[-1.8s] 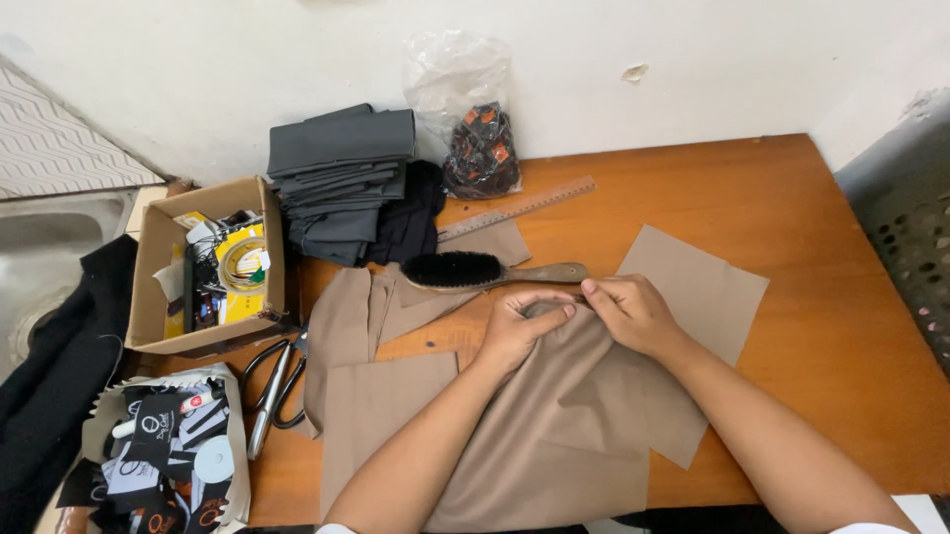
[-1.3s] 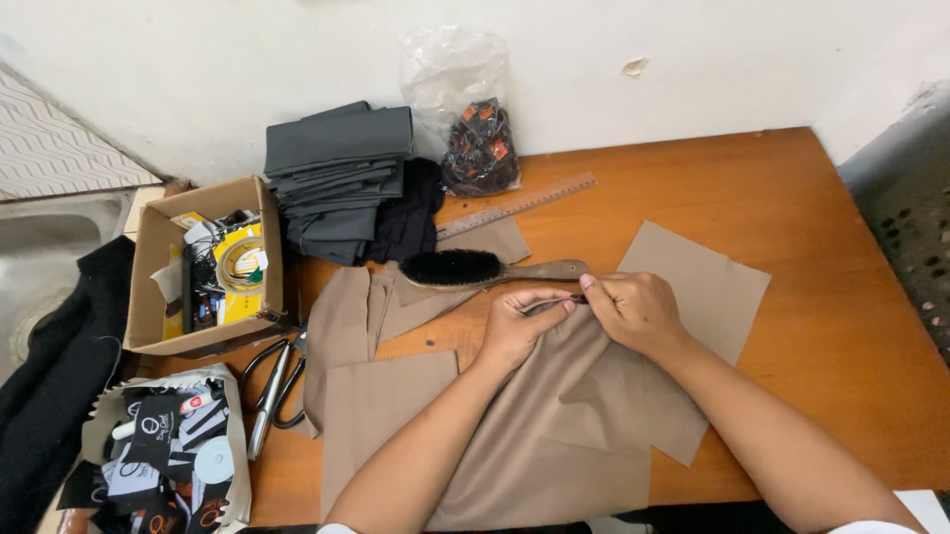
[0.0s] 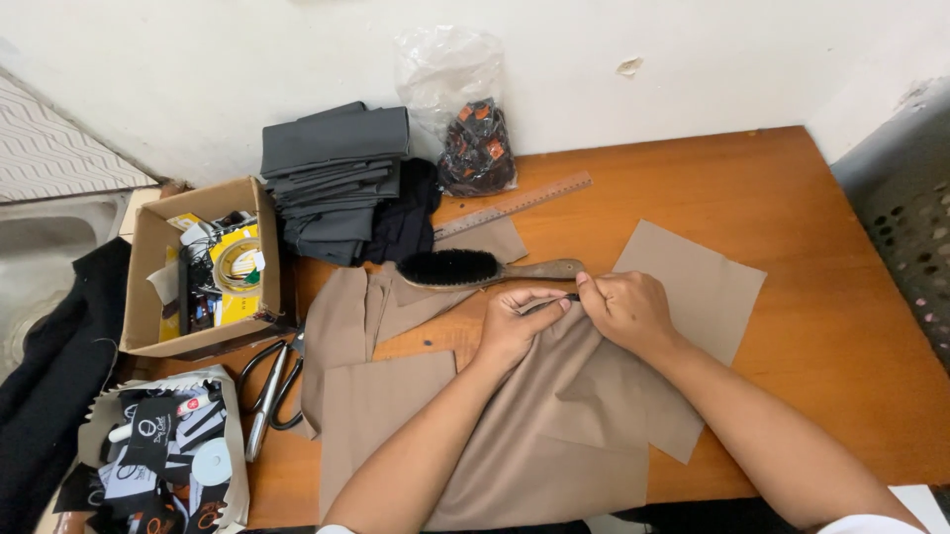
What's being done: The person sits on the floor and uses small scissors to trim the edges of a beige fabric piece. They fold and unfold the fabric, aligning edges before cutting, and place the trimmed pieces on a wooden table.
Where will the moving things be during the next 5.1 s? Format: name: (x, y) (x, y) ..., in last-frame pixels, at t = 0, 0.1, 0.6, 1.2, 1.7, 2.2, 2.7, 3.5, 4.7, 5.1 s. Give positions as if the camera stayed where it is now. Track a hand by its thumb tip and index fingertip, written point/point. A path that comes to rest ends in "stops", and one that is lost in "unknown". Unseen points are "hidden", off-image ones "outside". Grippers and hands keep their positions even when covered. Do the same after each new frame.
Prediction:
small black thread snips: (583, 298) (584, 298) (588, 291) (604, 290) (603, 288) (608, 275) (608, 274) (590, 294) (582, 298) (582, 298)
left hand: (570, 305)/(565, 290) (570, 305)/(565, 290) (565, 302)/(569, 285) (556, 301)/(562, 307) (553, 309)/(555, 316) (567, 312)/(568, 296) (572, 322)/(559, 313) (572, 308)/(565, 286) stops
right hand: (584, 273)/(613, 316) (584, 273)/(613, 316) (593, 270)/(617, 314) (565, 304)/(563, 294) (564, 304)/(564, 291) (575, 279)/(574, 276) (574, 275)/(573, 272) (586, 281)/(617, 311) (582, 278)/(611, 320) (579, 278)/(610, 319)

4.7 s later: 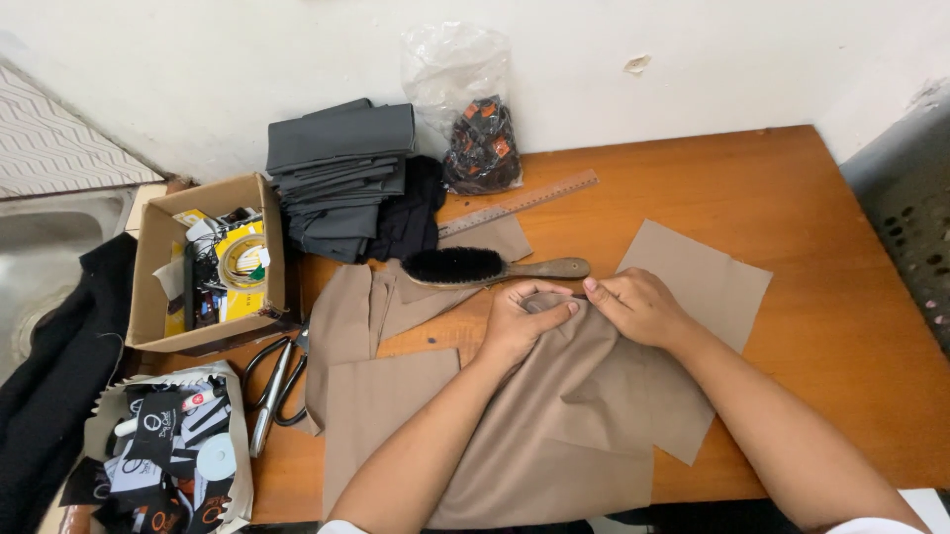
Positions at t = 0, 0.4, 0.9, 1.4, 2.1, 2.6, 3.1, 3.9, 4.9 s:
small black thread snips: (589, 297) (589, 297) (601, 286) (589, 299) (589, 296) (609, 276) (612, 287) (615, 275) (592, 289)
right hand: (589, 276)/(618, 319) (586, 277)/(617, 318) (596, 263)/(613, 311) (588, 278)/(622, 317) (589, 275)/(620, 317) (601, 269)/(588, 284) (575, 300)/(576, 289) (586, 273)/(578, 278) (591, 277)/(608, 313)

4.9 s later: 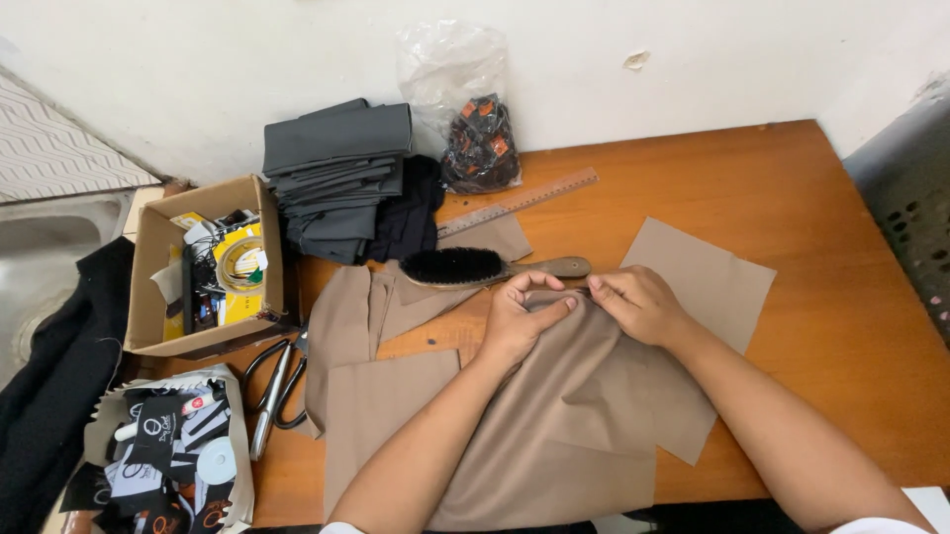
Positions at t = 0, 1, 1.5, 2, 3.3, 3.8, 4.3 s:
small black thread snips: (592, 288) (591, 296) (591, 297) (615, 285) (612, 289) (603, 289) (587, 292)
left hand: (577, 301)/(562, 283) (581, 306)/(562, 286) (580, 304)/(560, 286) (569, 306)/(563, 290) (581, 322)/(581, 313) (584, 304)/(585, 296) (579, 297)/(576, 286)
right hand: (591, 276)/(609, 312) (590, 281)/(615, 313) (591, 278)/(618, 314) (583, 291)/(581, 284) (570, 309)/(570, 295) (600, 266)/(580, 298) (589, 280)/(600, 314)

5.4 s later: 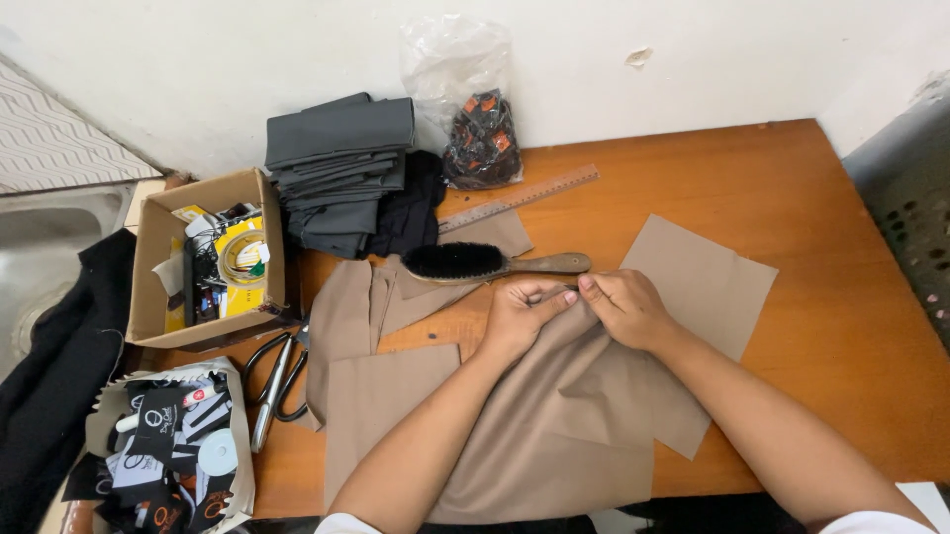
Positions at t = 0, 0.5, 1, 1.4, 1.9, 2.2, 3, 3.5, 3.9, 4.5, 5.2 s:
large beige fabric piece: (560, 409) (560, 409) (561, 412) (561, 412) (560, 411) (554, 406) (523, 393) (555, 370) (578, 357) stops
small black thread snips: (585, 288) (584, 291) (582, 292) (582, 292) (595, 276) (619, 278) (648, 283) (712, 228) (706, 216) stops
left hand: (579, 296)/(574, 285) (581, 301)/(576, 291) (583, 303)/(580, 293) (583, 300)/(580, 291) (582, 296)/(579, 287) (548, 276)/(557, 270) (422, 232)/(441, 224) (440, 232)/(452, 217) (458, 246)/(463, 213) (463, 245)/(470, 210) (462, 242)/(467, 206)
right hand: (585, 273)/(602, 311) (587, 272)/(604, 312) (585, 275)/(602, 313) (585, 276)/(600, 314) (597, 256)/(602, 302) (587, 281)/(572, 275) (618, 318)/(625, 312) (663, 230)/(673, 221) (661, 214)/(677, 212) stops

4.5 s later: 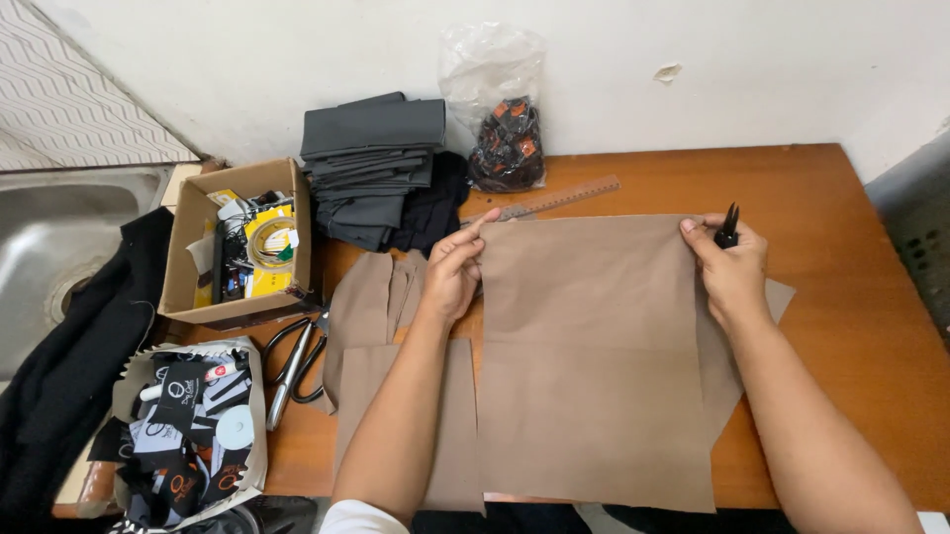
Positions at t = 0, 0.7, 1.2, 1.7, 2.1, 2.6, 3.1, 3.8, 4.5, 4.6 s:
small black thread snips: (727, 228) (726, 230) (734, 231) (722, 242) (626, 304) (609, 334) (677, 266) (623, 312) (637, 307) (634, 308)
left hand: (483, 244)/(492, 211) (483, 240)/(490, 206) (507, 249)/(517, 216) (519, 257)/(528, 221) (552, 277)/(560, 236) (558, 287)/(570, 266) (551, 297)/(577, 271) (511, 281)/(507, 252) (565, 347)/(581, 329) (546, 325)/(568, 305)
right hand: (679, 219)/(699, 220) (681, 221)/(699, 221) (688, 225)/(702, 221) (689, 226)/(693, 212) (595, 301)/(592, 291) (594, 344)/(590, 333) (655, 253)/(635, 244) (589, 309)/(592, 307) (586, 304)/(634, 313) (588, 301)/(633, 312)

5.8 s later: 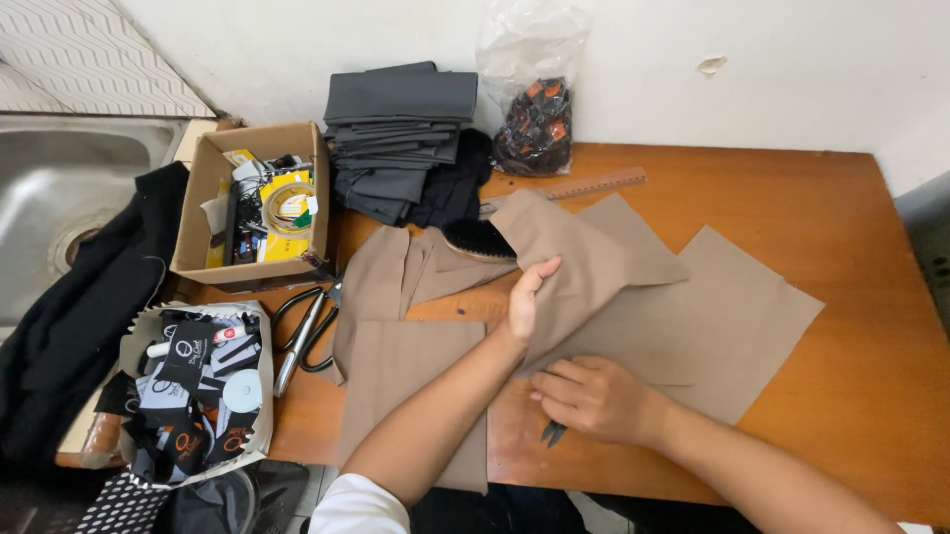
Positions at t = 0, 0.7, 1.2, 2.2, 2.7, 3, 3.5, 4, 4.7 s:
large beige fabric piece: (589, 289) (571, 276) (488, 278) (528, 310) (558, 402) (573, 442) (565, 445) (563, 477) (541, 438)
small black thread snips: (555, 430) (572, 425) (696, 341) (647, 344) outside outside outside outside (704, 528)
left hand: (551, 263)/(563, 268) (543, 286)/(535, 263) (525, 302)/(536, 298) (583, 494)/(606, 520) outside outside outside outside/(455, 508) (437, 516)/(407, 454)
right hand: (534, 395)/(562, 405) (539, 388)/(569, 393) (632, 340)/(682, 360) (604, 364)/(642, 354) outside outside outside outside (646, 516)/outside

